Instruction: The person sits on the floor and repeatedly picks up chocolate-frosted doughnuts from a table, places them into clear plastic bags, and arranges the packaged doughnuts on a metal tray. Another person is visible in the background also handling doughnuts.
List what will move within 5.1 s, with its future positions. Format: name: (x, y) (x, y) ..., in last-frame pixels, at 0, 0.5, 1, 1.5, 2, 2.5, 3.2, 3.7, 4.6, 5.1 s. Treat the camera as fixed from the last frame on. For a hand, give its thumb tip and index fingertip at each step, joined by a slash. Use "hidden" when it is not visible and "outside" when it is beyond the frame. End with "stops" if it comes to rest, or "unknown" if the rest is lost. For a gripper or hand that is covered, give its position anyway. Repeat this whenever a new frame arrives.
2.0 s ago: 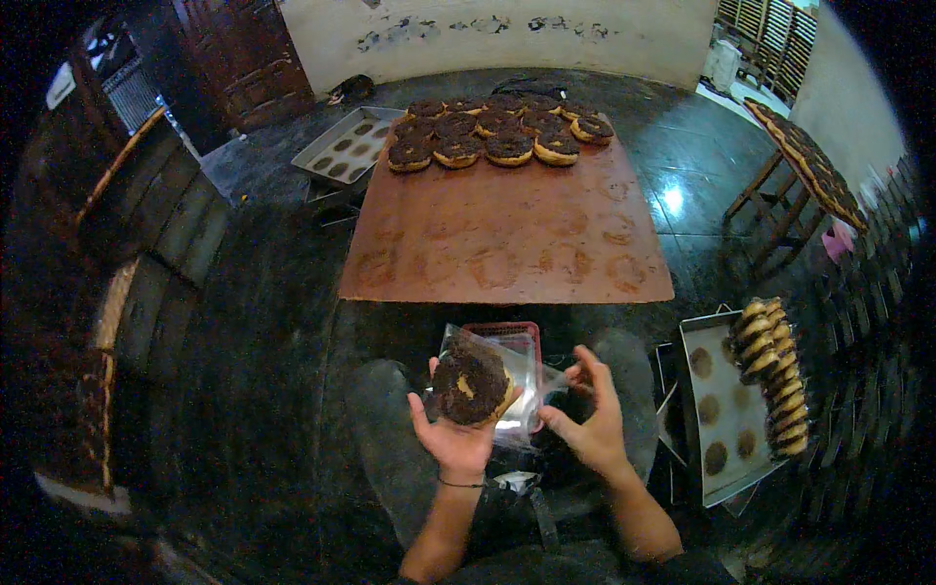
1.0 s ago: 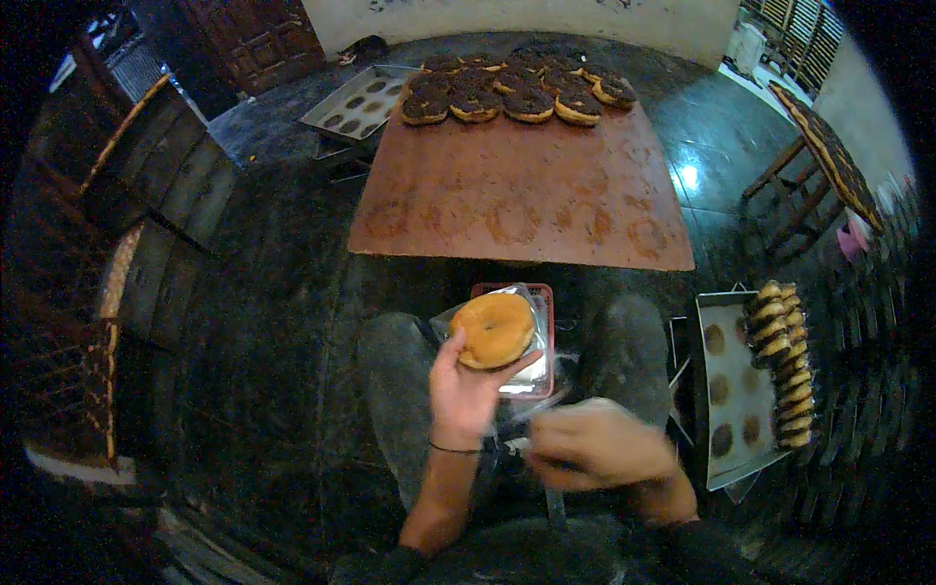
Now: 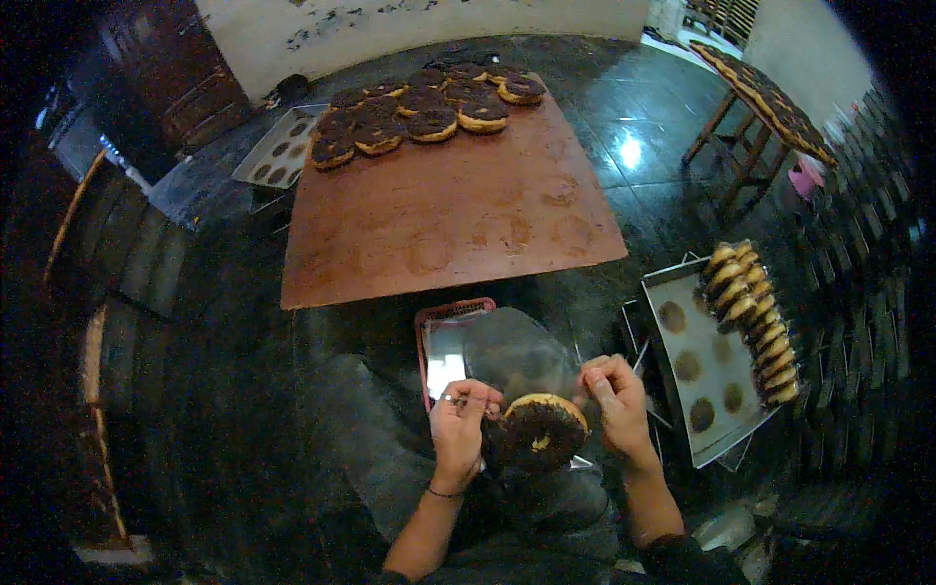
chocolate-frosted doughnut: (540, 431) (538, 441) (536, 400) (578, 401) (747, 354) (746, 329) stops
clear plastic bag: (537, 414) (539, 425) (536, 397) (587, 395) (747, 354) (746, 329) stops
clear plastic bag: hidden hidden hidden hidden hidden hidden hidden (480, 360) (470, 401) (379, 395)
left hand: (485, 390)/(489, 390) (512, 402)/(512, 400) (488, 408)/(482, 413) (534, 414)/(532, 396) (462, 407)/(462, 397) (462, 416)/(462, 408) (494, 427)/(490, 409) (494, 427)/(487, 407) (425, 436)/(452, 340) (299, 419)/(299, 377)
right hand: (590, 372)/(586, 368) (576, 392)/(568, 389) (586, 404)/(587, 409) (658, 429)/(618, 389) (743, 348)/(756, 358) (731, 316)/(760, 335) (456, 339)/(460, 323) (474, 351)/(472, 338) (472, 486)/(452, 431) (500, 350)/(475, 310)

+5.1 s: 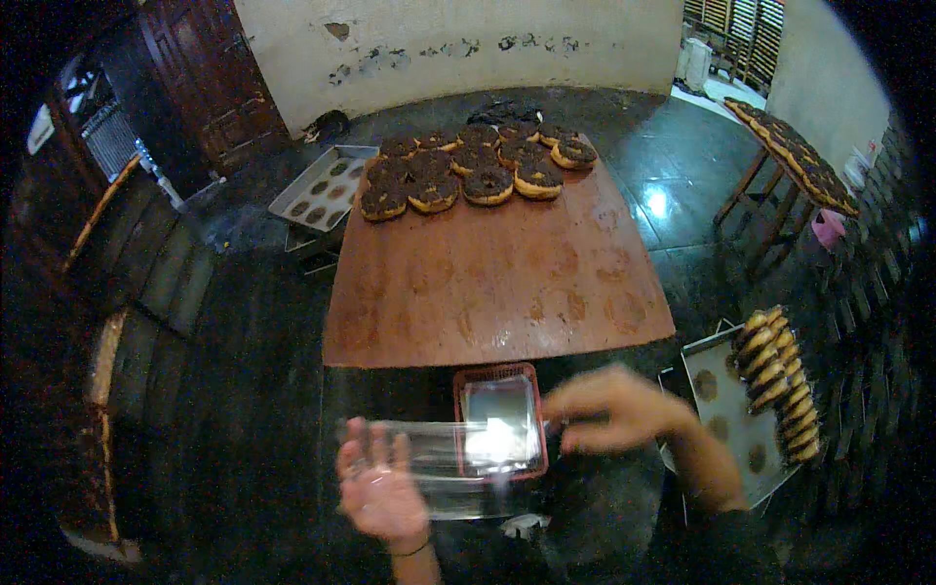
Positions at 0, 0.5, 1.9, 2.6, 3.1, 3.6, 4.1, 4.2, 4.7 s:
chocolate-frosted doughnut: (538, 178) (545, 177) (528, 476) (479, 456) (471, 448) (477, 463) (594, 503) stops
clear plastic bag: (439, 468) (451, 488) (492, 479) (466, 472) (472, 478) (470, 503) (599, 485) stops
left hand: (351, 486)/(355, 443) (371, 506)/(386, 467) (410, 475)/(444, 433) (418, 462)/(472, 425) (447, 451)/(468, 416) (410, 457)/(472, 428) (542, 463)/(544, 459) (540, 455)/(544, 451) (560, 465)/(553, 461)
right hand: (566, 431)/(543, 391) (537, 191)/(587, 157) (538, 511)/(577, 402) (490, 517)/(476, 507) (507, 549)/(510, 539) (544, 496)/(545, 478) (631, 442)/(622, 449) (643, 438)/(634, 443) (630, 458)/(623, 454)

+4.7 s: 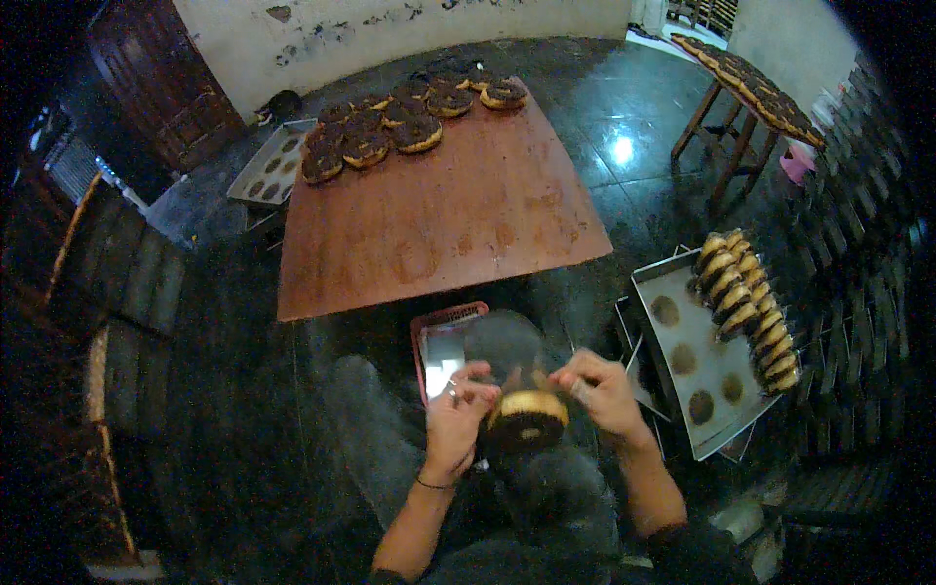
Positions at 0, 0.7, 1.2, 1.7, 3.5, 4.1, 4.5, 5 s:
chocolate-frosted doughnut: (526, 421) (526, 416) (708, 368) (753, 328) (745, 336) stops
clear plastic bag: (525, 405) (530, 412) (707, 371) (753, 328) (745, 336) stops
chocolate-frosted doughnut: (417, 135) (417, 135) (417, 135) (417, 135) (417, 135) (417, 135) (417, 135) (425, 157)
clear plastic bag: hidden hidden hidden hidden (475, 427) (446, 426) (306, 410) (417, 420)
left hand: (490, 390)/(485, 386) (478, 422)/(478, 424) (541, 421)/(547, 401) (492, 413)/(494, 398) (388, 364)/(429, 332) (404, 433)/(408, 369) (262, 447)/(257, 411) (341, 417)/(364, 388)
right hand: (563, 378)/(557, 376) (569, 421)/(569, 416) (703, 385)/(700, 372) (729, 321)/(756, 341) (515, 455)/(466, 434) (444, 459)/(418, 404) (428, 170)/(446, 128) (429, 167)/(469, 118)

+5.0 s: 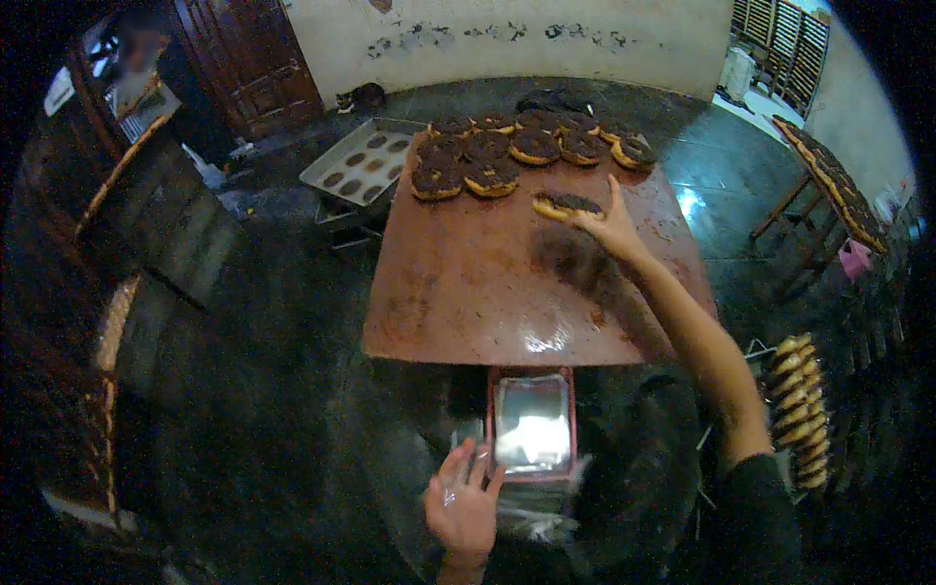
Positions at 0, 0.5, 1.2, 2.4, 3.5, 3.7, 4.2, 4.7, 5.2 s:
chocolate-frosted doughnut: (567, 208) (644, 501) (531, 476) (525, 482) (668, 514) (660, 452) (634, 487) (750, 481) (794, 449)
clear plastic bag: (512, 494) (546, 482) (523, 487) (526, 518) (681, 501) (665, 455) (642, 483) (752, 481) (794, 449)
left hand: (426, 480)/(455, 451) (453, 474)/(498, 446) (443, 472)/(489, 446) (458, 465)/(530, 438) (616, 477)/(615, 476) (595, 484)/(585, 470) (568, 481)/(567, 480) (648, 501)/(655, 488) (580, 485)/(583, 475)
right hand: (570, 221)/(613, 175) (653, 527)/(675, 400) (562, 470)/(556, 455) (585, 509)/(587, 485) (680, 469)/(671, 465) (667, 485)/(664, 478) (654, 496)/(651, 489) (745, 488)/(738, 468) (782, 438)/(795, 459)

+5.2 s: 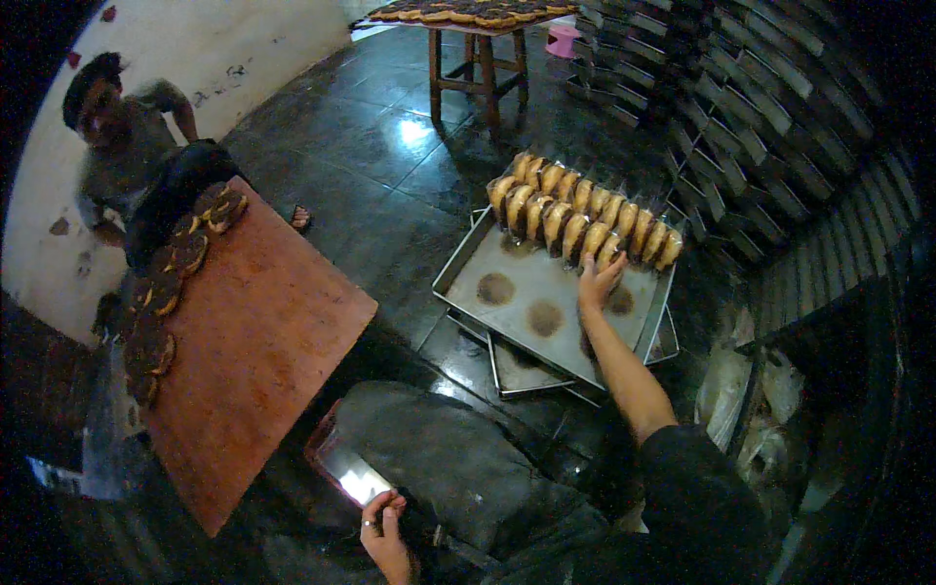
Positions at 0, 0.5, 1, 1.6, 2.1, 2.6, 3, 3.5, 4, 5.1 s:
chocolate-frosted doughnut: (608, 254) (541, 313) hidden hidden hidden hidden hidden hidden hidden hidden
clear plastic bag: (608, 254) (541, 313) hidden hidden hidden hidden hidden hidden hidden hidden
stack of clear plastic bags: hidden (366, 460) (366, 460) (369, 458) (368, 460) (374, 451) (368, 460) (362, 451) (303, 140) (254, 170)
red plastic basket: (348, 461) (348, 461) (348, 461) (348, 461) (348, 461) (348, 461) (348, 461) (348, 461) (372, 452) (390, 453)
left hand: (386, 506)/(385, 494) (405, 497)/(398, 485) (379, 473)/(382, 457) (389, 469)/(393, 456) (392, 475)/(393, 455) (398, 472)/(398, 457) (361, 469)/(364, 451) (363, 479)/(358, 456) (403, 481)/(407, 475) (329, 470)/(322, 486)
right hand: (592, 253)/(629, 251) (453, 379)/(452, 355) (345, 432)/(339, 418) (348, 451)/(324, 434) (352, 445)/(332, 430) (357, 440)/(345, 428) (369, 448)/(365, 436) (374, 422)/(369, 418) (359, 141)/(353, 148) (271, 140)/(279, 142)

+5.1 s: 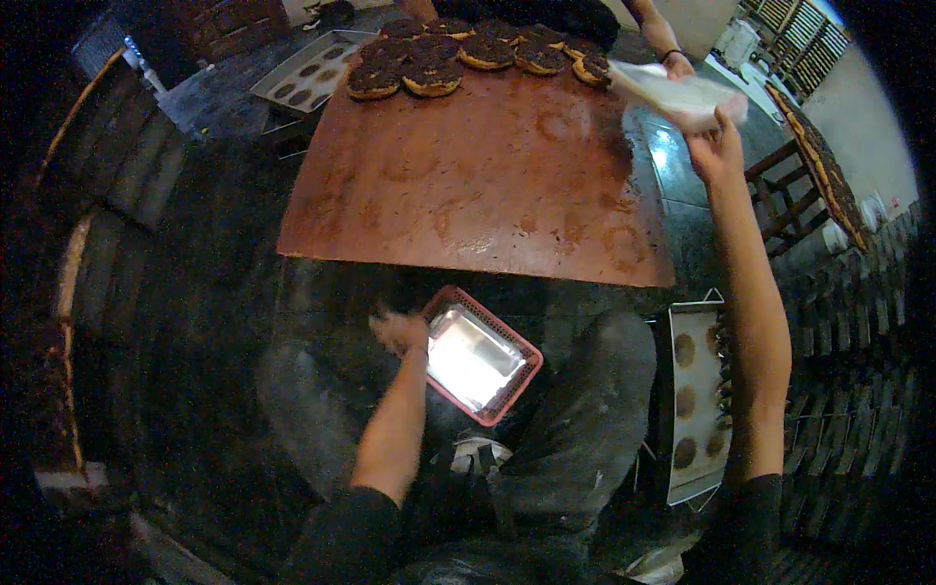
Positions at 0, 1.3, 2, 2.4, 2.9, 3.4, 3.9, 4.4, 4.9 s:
chocolate-frosted doughnut: (431, 79) (431, 79) (431, 79) (431, 79) (431, 79) (438, 88) (567, 444) (476, 405) (473, 394)
clear plastic bag: hidden (461, 351) (476, 475) (455, 500) (341, 381) (380, 364) (460, 354) (459, 383) (485, 413)
red plastic basket: (477, 354) (459, 343) stops
left hand: (411, 310)/(388, 313) (455, 345)/(446, 340) (413, 458)/(453, 329) (365, 525)/(374, 407) (273, 420)/(275, 352) (311, 380)/(323, 331) (378, 346)/(438, 324) (359, 381)/(403, 336) (391, 384)/(451, 359)
right hand: (717, 105)/(703, 104) (463, 335)/(455, 332) (484, 502)/(458, 477) (431, 523)/(388, 487) (449, 108)/(478, 68) (426, 97)/(488, 61) (640, 478)/(582, 308) (479, 457)/(534, 341) (507, 402)/(505, 376)

